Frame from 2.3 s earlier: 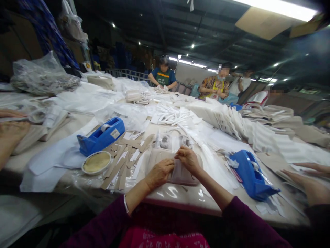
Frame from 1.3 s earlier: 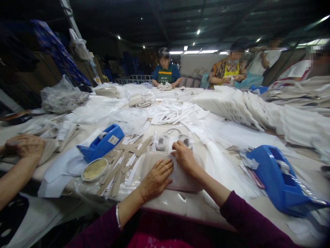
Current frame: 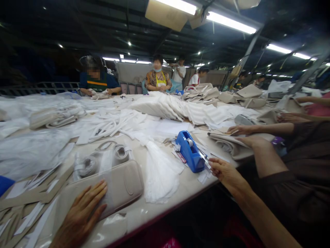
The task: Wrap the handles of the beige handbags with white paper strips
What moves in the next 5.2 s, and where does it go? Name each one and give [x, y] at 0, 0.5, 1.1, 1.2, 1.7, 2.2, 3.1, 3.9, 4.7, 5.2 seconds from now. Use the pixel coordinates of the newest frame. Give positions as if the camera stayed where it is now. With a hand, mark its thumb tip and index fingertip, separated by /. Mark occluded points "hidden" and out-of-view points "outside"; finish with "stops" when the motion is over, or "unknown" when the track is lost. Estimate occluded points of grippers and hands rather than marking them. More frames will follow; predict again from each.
white paper strip: [106, 178] [104, 182] [100, 193] [100, 194] [100, 192] [101, 189] [104, 182] [106, 181] [98, 187] [98, 189]
piece of clear tape: [205, 159] [201, 162] [91, 186] [95, 186] [94, 186] hidden hidden hidden hidden hidden
piece of clear tape: hidden hidden hidden hidden hidden hidden hidden [203, 157] [93, 181] [98, 178]
right hand: [208, 162]/[208, 160] [199, 174]/[199, 180] [95, 181]/[96, 184] [96, 180]/[95, 181] [96, 182]/[95, 181] unknown

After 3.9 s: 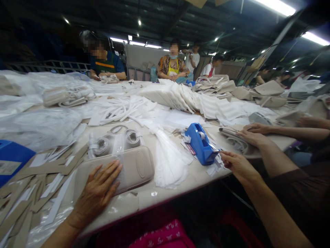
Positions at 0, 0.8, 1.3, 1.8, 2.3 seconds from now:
white paper strip: [120, 162] [112, 166] [113, 168] [115, 168] [113, 164]
piece of clear tape: [217, 150] [109, 160] [112, 159] [115, 159] hidden
right hand: [218, 153]/[219, 153] [119, 162]/[123, 166] [114, 155]/[118, 156] [110, 156]/[113, 155] [120, 133]/[119, 130]

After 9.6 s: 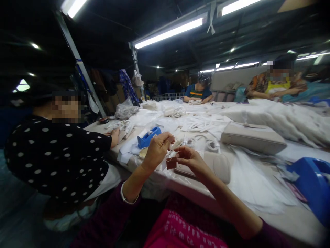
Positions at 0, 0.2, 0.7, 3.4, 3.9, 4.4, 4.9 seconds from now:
brown hang tag with string: [171, 163] [164, 162] [160, 153] hidden [210, 131] [207, 124] [205, 131]
left hand: [174, 138]/[174, 144] [169, 138]/[170, 145] [158, 136]/[160, 140] [203, 140]/[201, 138] [200, 135]/[201, 132] [201, 130]/[199, 128] [200, 129]/[197, 127]
right hand: [176, 161]/[175, 153] [168, 164]/[168, 154] [168, 164]/[163, 149] unknown

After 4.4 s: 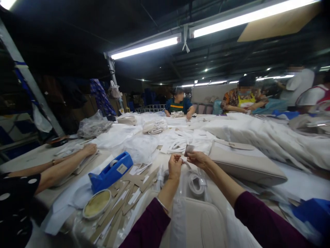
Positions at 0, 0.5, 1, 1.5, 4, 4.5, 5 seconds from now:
beige handbag: [188, 217] [188, 217] [188, 217] [188, 217] [169, 226] [166, 223] [169, 239]
white paper strip: [179, 217] [179, 217] [179, 217] [179, 217] [179, 220] [180, 220] [185, 229]
brown hang tag with string: [189, 150] [188, 159] [185, 159] [187, 158] hidden hidden hidden
left hand: [182, 159]/[180, 156] [180, 158]/[176, 154] [181, 160]/[180, 154] [181, 163]/[182, 152] [154, 202]/[154, 200] [149, 203]/[152, 201] [151, 204]/[154, 200]

